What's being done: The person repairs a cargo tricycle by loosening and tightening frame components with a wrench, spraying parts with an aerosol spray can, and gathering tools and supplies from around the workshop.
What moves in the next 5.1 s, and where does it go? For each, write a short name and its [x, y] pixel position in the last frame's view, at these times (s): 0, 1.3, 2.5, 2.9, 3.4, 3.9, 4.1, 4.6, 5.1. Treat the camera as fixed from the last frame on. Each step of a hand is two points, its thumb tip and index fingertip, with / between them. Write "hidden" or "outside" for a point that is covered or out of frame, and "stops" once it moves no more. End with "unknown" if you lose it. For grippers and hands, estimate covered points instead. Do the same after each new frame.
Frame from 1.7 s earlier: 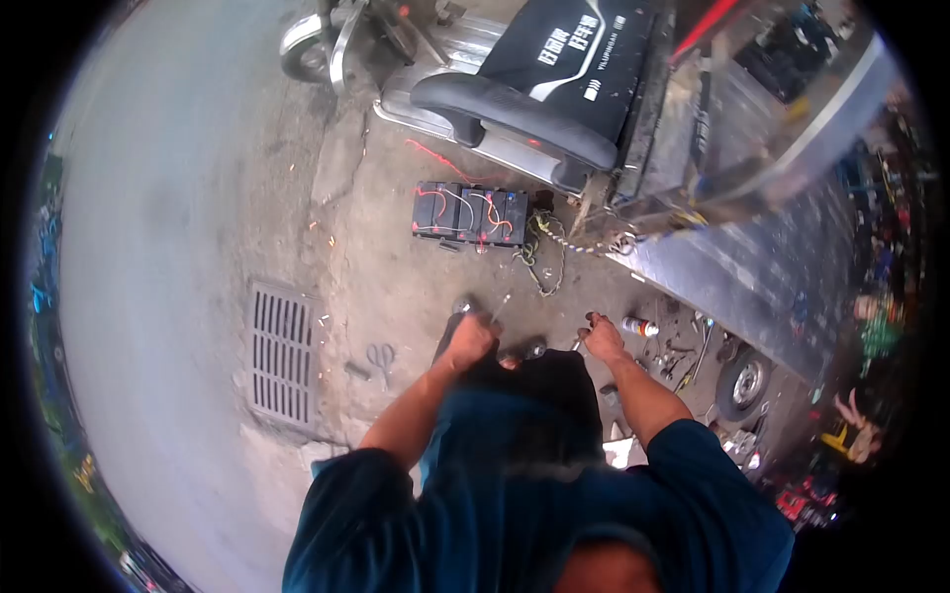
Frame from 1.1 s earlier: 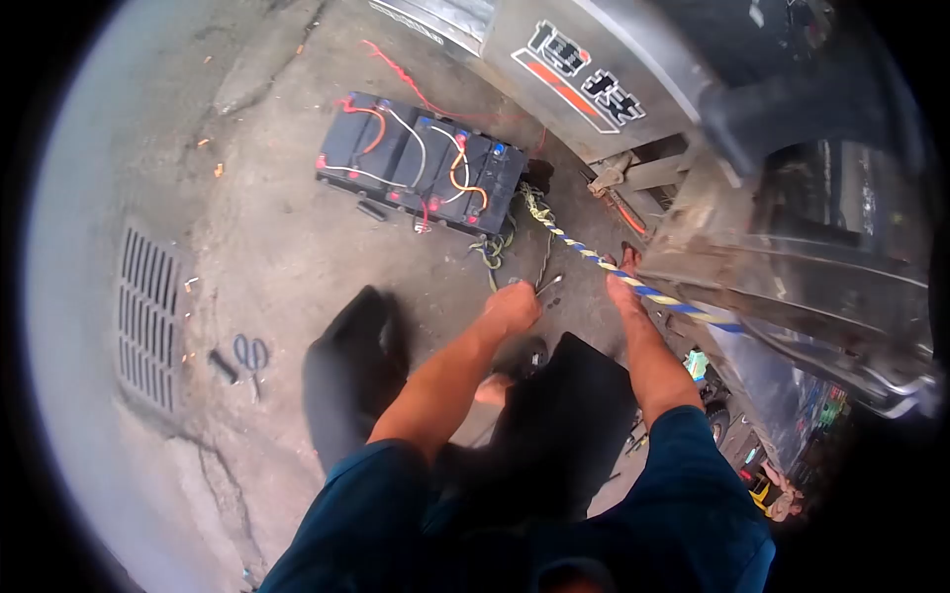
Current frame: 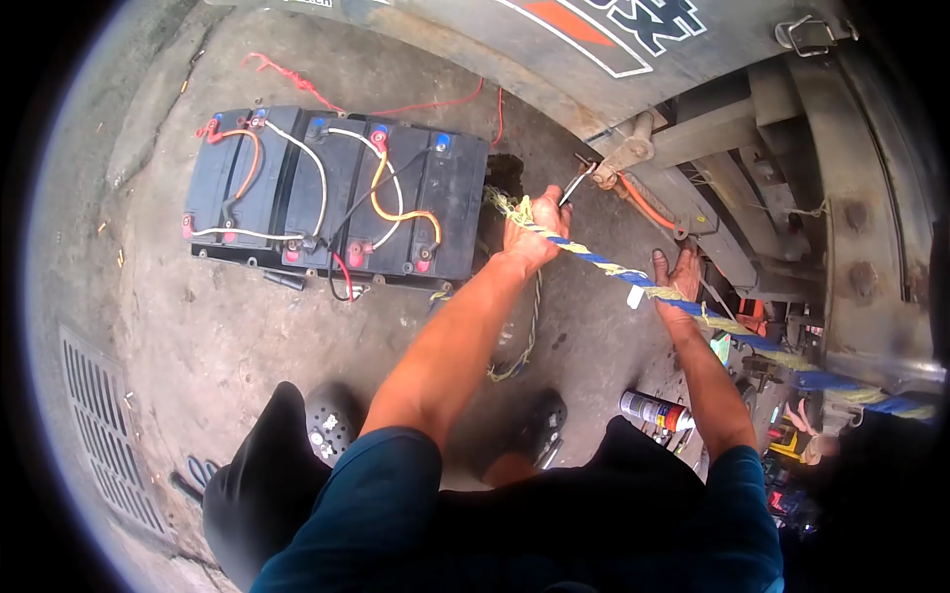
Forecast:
silver combination wrench: [567, 194] [561, 261] [569, 182] [581, 184] [555, 203] [569, 186] [568, 178] [569, 163] [577, 184]
left hand: [565, 210]/[557, 206] [573, 284]/[569, 267] [559, 197]/[560, 187] [582, 223]/[575, 215] [558, 217]/[556, 218] [558, 201]/[559, 192] [560, 191]/[564, 176] [571, 169]/[575, 144] [568, 201]/[567, 195]
right hand: [657, 255]/[688, 239] [668, 237]/[669, 248] [665, 239]/[666, 247] [665, 243]/[671, 236] [667, 239]/[669, 236] [666, 238]/[668, 247] [669, 238]/[670, 249] stops

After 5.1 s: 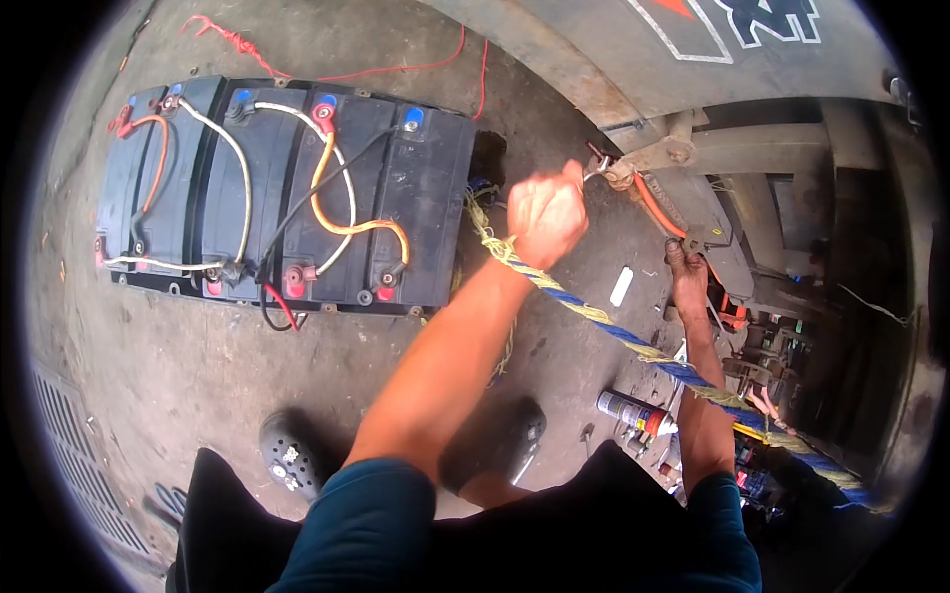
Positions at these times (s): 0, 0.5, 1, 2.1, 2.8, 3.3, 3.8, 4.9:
silver combination wrench: [582, 179] [558, 160] [577, 143] [579, 182] [582, 195] [585, 218] hidden hidden
left hand: [569, 199]/[568, 191] [594, 162]/[594, 166] [606, 152]/[602, 160] [621, 191]/[613, 189] [617, 182]/[609, 192] [616, 192]/[615, 202] [574, 186]/[572, 201] [596, 210]/[595, 219]
right hand: [672, 240]/[669, 263] [671, 245]/[669, 255] [674, 241]/[669, 260] [665, 249]/[668, 241] [682, 264]/[673, 255] [665, 247]/[659, 237] [684, 268]/[679, 256] [675, 256]/[673, 251]

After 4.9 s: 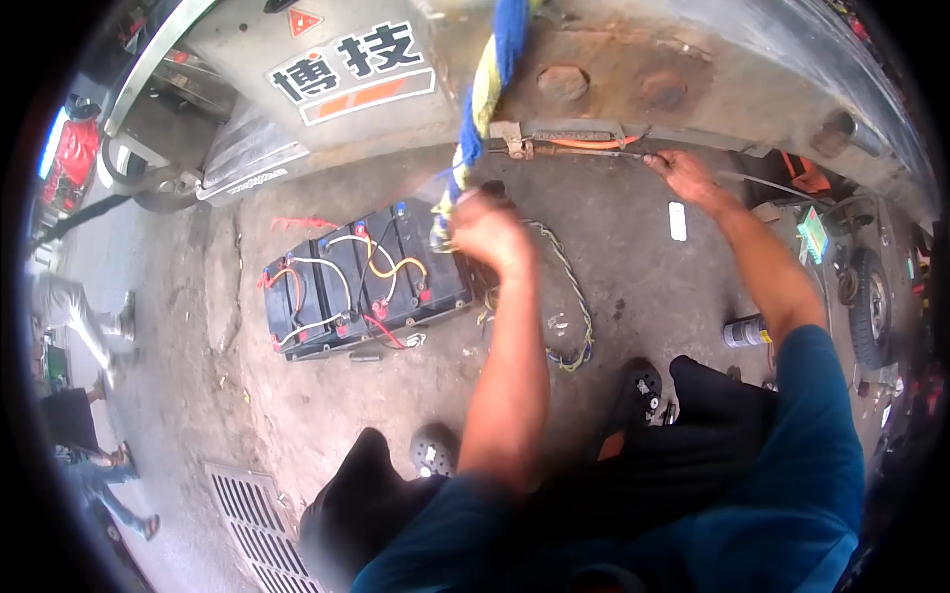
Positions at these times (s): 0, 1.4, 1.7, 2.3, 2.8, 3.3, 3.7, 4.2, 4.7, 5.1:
silver combination wrench: hidden [563, 299] [565, 305] [568, 316] stops
left hand: [490, 183]/[502, 187] [566, 319]/[561, 316] [560, 327]/[552, 320] [564, 337]/[555, 324] [567, 335]/[554, 323] [566, 335]/[553, 327] [565, 335]/[555, 328] [563, 339]/[556, 327] [563, 334]/[558, 326] [561, 331]/[560, 324]
right hand: [647, 161]/[657, 159] [655, 168]/[665, 158] [654, 171]/[666, 166] [662, 171]/[670, 173] [661, 168]/[670, 171] [661, 170]/[670, 172] [661, 170]/[669, 171] [662, 166]/[666, 160] stops

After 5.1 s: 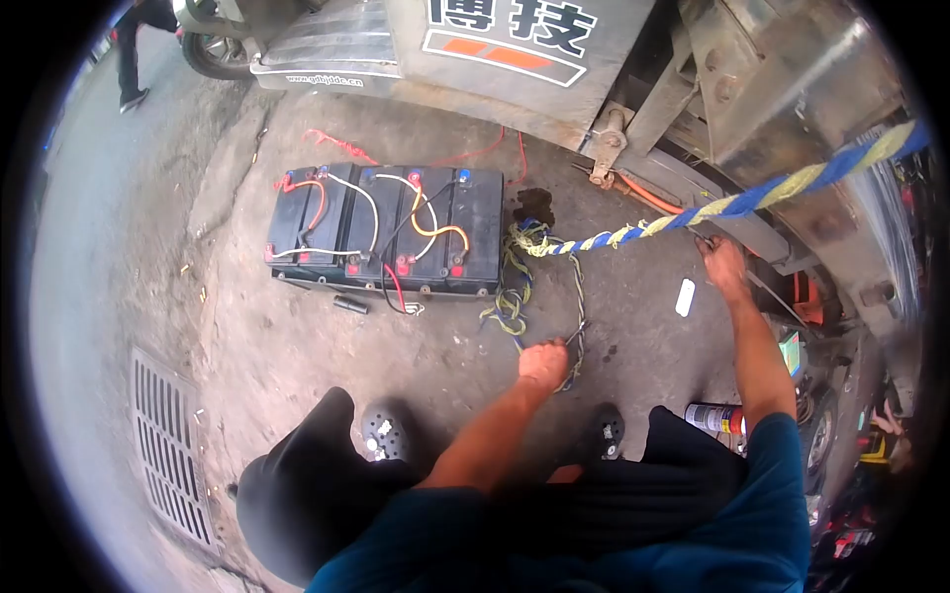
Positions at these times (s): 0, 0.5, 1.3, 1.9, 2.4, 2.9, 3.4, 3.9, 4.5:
silver combination wrench: [567, 341] [569, 338] [570, 337] [570, 337] [572, 337] [531, 337] [291, 201] [244, 219] [251, 220]
left hand: [556, 354]/[555, 348] [555, 355]/[554, 350] [557, 355]/[555, 347] [557, 354]/[556, 347] [557, 353]/[557, 347] [502, 333]/[504, 327] [286, 213]/[275, 215] [262, 212]/[267, 235] [269, 213]/[274, 229]
right hand: [699, 242]/[711, 243] [698, 242]/[714, 240] [699, 241]/[713, 240] [698, 240]/[713, 238] [698, 241]/[713, 237] [696, 239]/[707, 236] [707, 247]/[720, 251] [712, 247]/[706, 233] [713, 253]/[723, 259]

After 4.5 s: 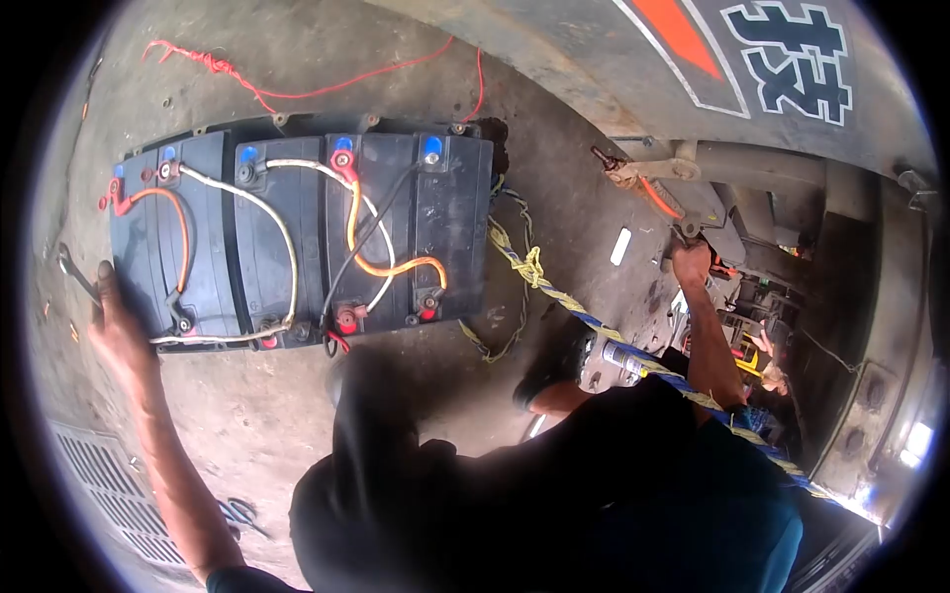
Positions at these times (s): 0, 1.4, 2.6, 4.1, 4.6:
silver combination wrench: [86, 285] [572, 196] [566, 145] [578, 171] [577, 181]
left hand: [103, 264]/[118, 265] [560, 218]/[550, 217] [555, 153]/[561, 126] [617, 163]/[578, 148] [616, 168]/[608, 165]

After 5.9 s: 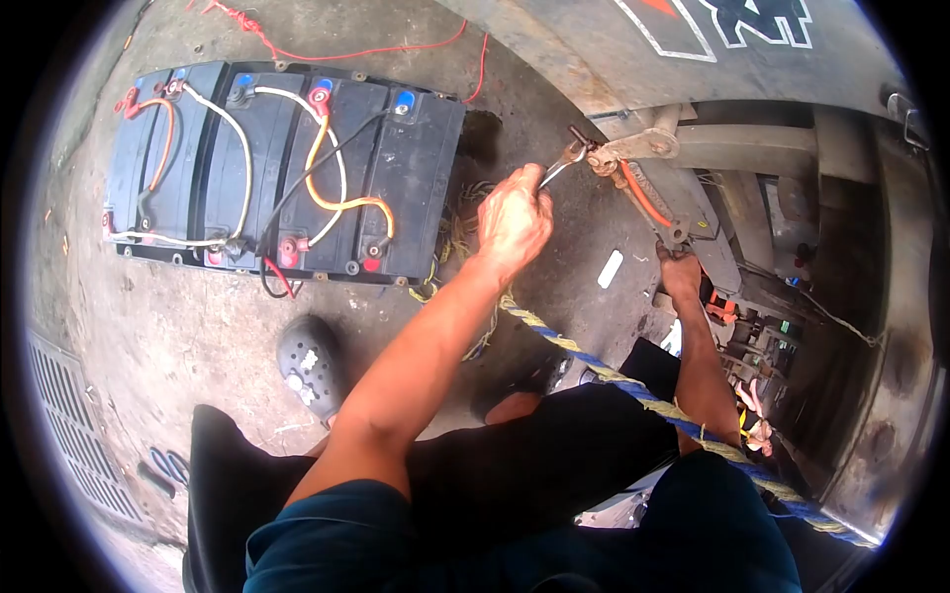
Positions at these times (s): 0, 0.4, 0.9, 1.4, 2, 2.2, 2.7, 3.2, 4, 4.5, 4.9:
silver combination wrench: [551, 173] [556, 157] [485, 246] [483, 260] [481, 275] stops
aerosol spray can with red straw: hidden hidden [608, 387] [608, 387] [608, 387] [608, 387] [608, 387] [603, 379] [462, 470] [377, 360] [318, 345]
left hand: [543, 191]/[538, 185] [544, 170]/[546, 159] [486, 272]/[480, 257] [480, 259]/[471, 236] [533, 410]/[536, 394] [548, 395]/[552, 382] [486, 436]/[495, 424] [521, 443]/[556, 413] [465, 530]/[539, 495] [424, 457]/[416, 365] [343, 417]/[404, 388]
right hand: [659, 246]/[666, 264] [659, 246]/[666, 266] [654, 247]/[663, 249] [656, 247]/[665, 249] [665, 265]/[660, 258] [660, 263]/[674, 256] [656, 413]/[677, 414] [626, 402]/[649, 391] [458, 506]/[460, 453] [388, 470]/[399, 374] [445, 389]/[473, 340]

